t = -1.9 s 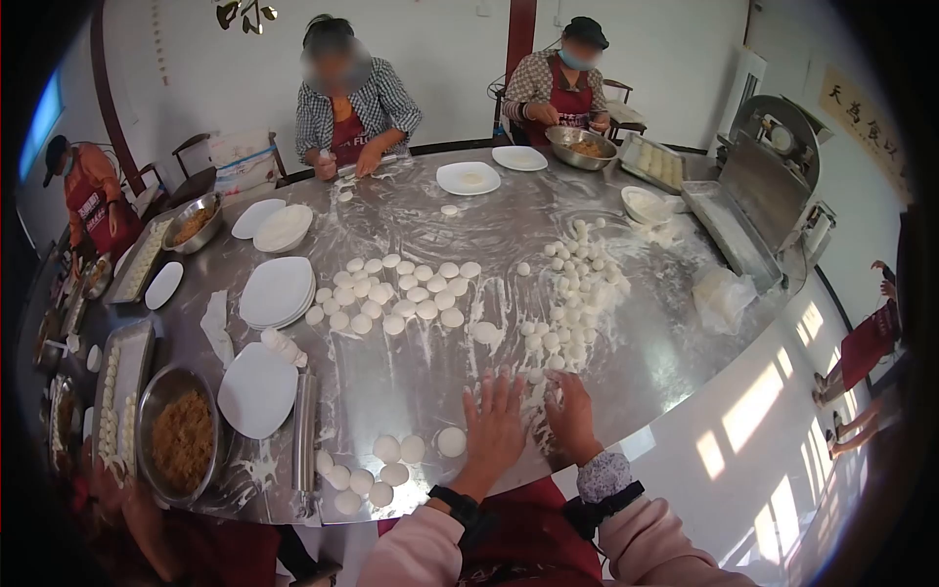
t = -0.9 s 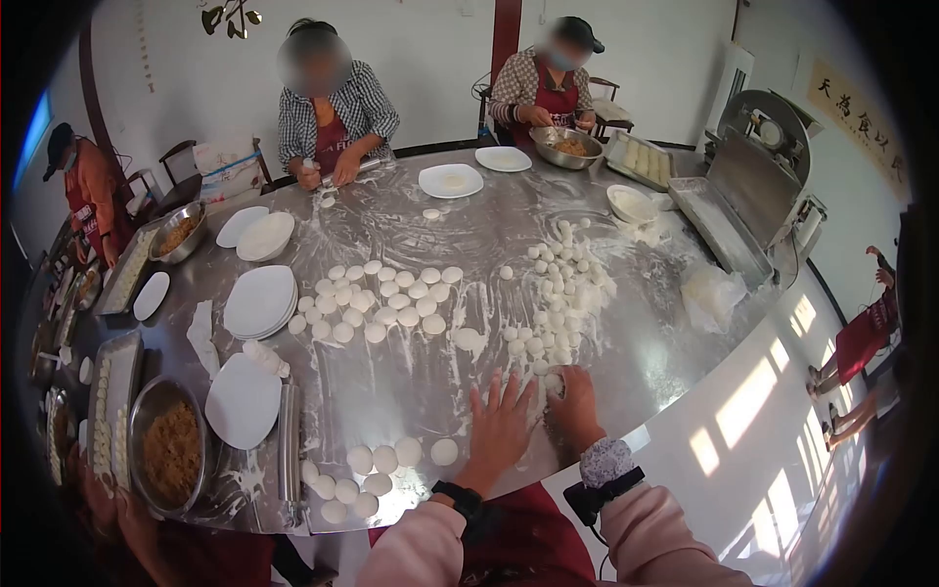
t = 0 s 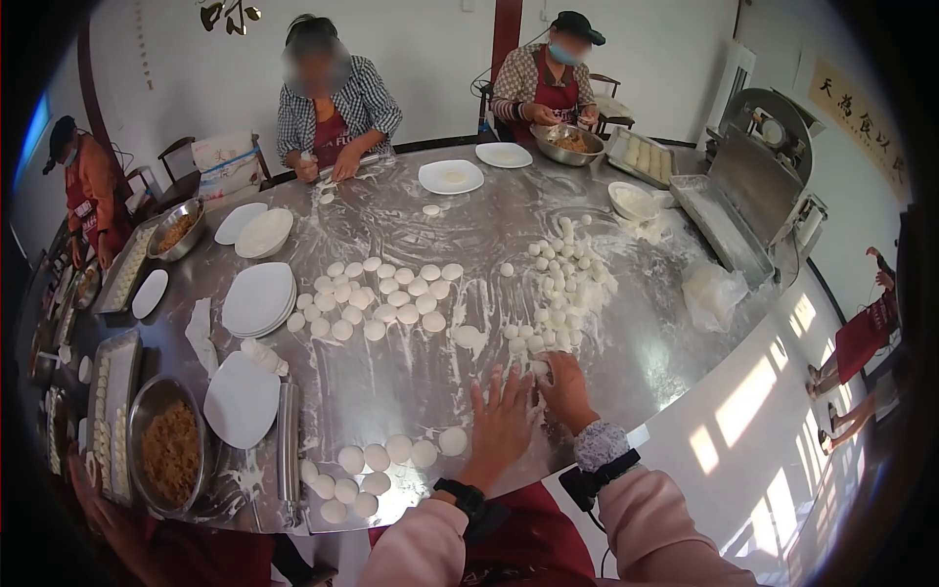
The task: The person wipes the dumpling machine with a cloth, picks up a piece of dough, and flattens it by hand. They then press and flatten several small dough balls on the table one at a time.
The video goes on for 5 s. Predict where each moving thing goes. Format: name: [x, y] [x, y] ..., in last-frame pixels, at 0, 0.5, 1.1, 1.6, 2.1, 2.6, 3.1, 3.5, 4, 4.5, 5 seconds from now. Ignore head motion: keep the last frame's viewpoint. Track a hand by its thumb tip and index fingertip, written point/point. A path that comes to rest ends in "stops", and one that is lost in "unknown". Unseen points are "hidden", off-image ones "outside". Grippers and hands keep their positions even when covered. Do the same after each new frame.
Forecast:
small white dough ball: [538, 368] [506, 455] hidden hidden [448, 443] [448, 443] hidden hidden hidden hidden hidden
small white dough ball: hidden hidden [561, 374] [505, 447] hidden hidden hidden hidden hidden hidden hidden
small white dough ball: hidden hidden hidden hidden hidden hidden [569, 409] [502, 451] hidden hidden hidden
left hand: [534, 412]/[530, 376] [497, 413]/[490, 375] [540, 420]/[539, 384] [495, 408]/[491, 373] [548, 418]/[544, 382] [494, 422]/[491, 386] [490, 427]/[486, 393] [487, 423]/[480, 387] [544, 424]/[539, 380] [495, 417]/[482, 378] [497, 405]/[485, 366]
right hand: [541, 379]/[543, 356] [508, 449]/[514, 430] [560, 384]/[565, 363] [513, 452]/[514, 433] [528, 357]/[525, 327] [545, 410]/[540, 385] [558, 422]/[561, 398] [509, 459]/[509, 437] [567, 407]/[570, 385] [520, 435]/[518, 411] [530, 431]/[532, 417]

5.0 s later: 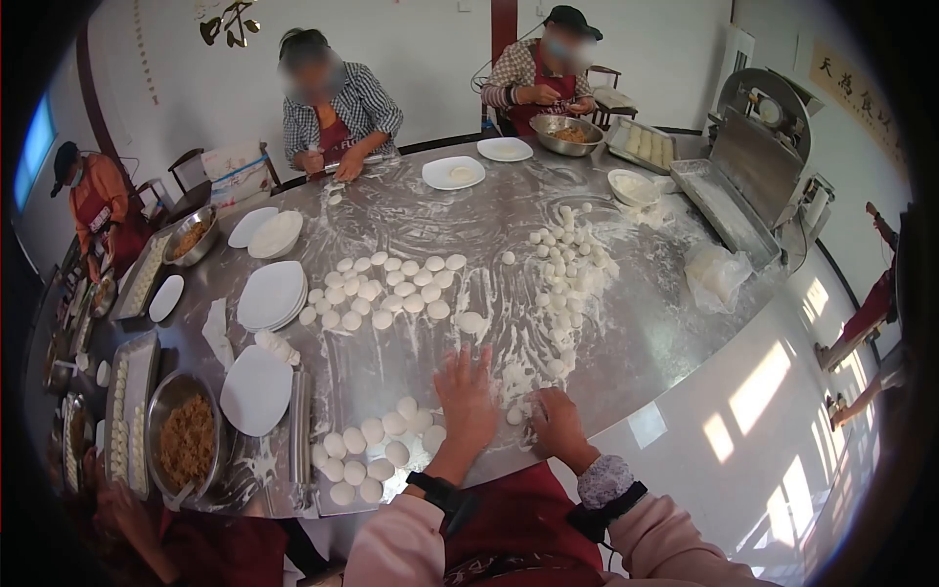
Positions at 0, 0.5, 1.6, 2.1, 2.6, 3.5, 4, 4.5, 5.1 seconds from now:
small white dough ball: hidden [552, 370] [549, 417] hidden hidden hidden hidden hidden hidden
batch of flattened dough discs: [370, 452] [370, 452] [370, 452] [370, 452] [402, 449] [401, 304] [392, 309] stops
bunch of floured dough balls: hidden hidden hidden hidden [565, 251] [565, 251] [565, 251] [561, 252] [534, 261]
left hand: [498, 386]/[485, 347] [544, 388]/[537, 352] [537, 392]/[532, 355] [589, 389]/[592, 354] [460, 452]/[428, 406] [406, 323]/[386, 291] [427, 444]/[428, 404] [428, 437]/[426, 401] [429, 434]/[429, 395]
right hand: [532, 411]/[533, 397] [559, 380]/[558, 360] [557, 424]/[559, 404] [606, 400]/[605, 385] [529, 446]/[530, 408] [437, 312]/[439, 279] [547, 325]/[539, 294] [574, 216]/[592, 204] [511, 269]/[504, 245]

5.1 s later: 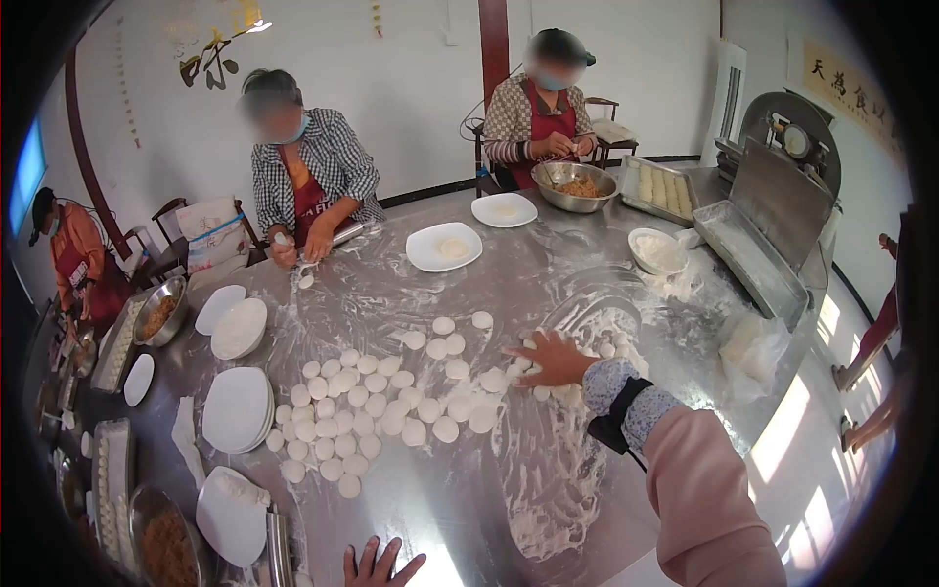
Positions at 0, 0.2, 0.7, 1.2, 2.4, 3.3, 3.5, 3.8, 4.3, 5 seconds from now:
bunch of floured dough balls: [546, 370] [547, 409] [507, 542] [519, 546] stops
left hand: outside/[421, 556] outside/[418, 557] outside/[418, 564] outside/[416, 564] outside [406, 583]/[386, 556] [391, 582]/[368, 556] [400, 577]/[375, 550] [469, 586]/[461, 560] [495, 581]/[487, 552]
right hand: [518, 387]/[509, 350] [519, 430]/[506, 398] [482, 560]/[468, 525] unknown

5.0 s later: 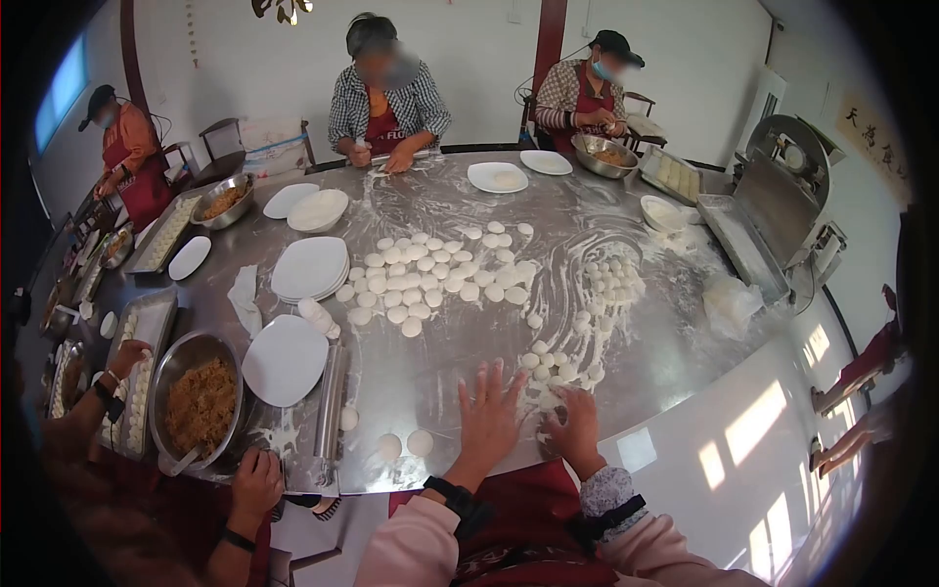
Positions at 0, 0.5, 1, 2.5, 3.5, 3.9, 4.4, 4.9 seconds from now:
small white dough ball: [558, 414] [504, 447] hidden [435, 425] stops
small white dough ball: hidden hidden hidden hidden [502, 424] [487, 424] [469, 424] [451, 424]
small white dough ball: hidden hidden hidden hidden hidden [592, 381] [526, 425] hidden
left hand: [527, 409]/[526, 374] [472, 408]/[468, 373] [526, 410]/[528, 374] [505, 409]/[504, 376] [487, 396]/[481, 362] [538, 400]/[539, 364] [514, 391]/[510, 351] [532, 403]/[534, 367]
right hand: [547, 420]/[555, 395] [487, 445]/[492, 425] [556, 412]/[565, 393] [524, 418]/[536, 397] [499, 431]/[504, 412] [589, 386]/[597, 368] [516, 429]/[520, 409] [560, 387]/[567, 364]

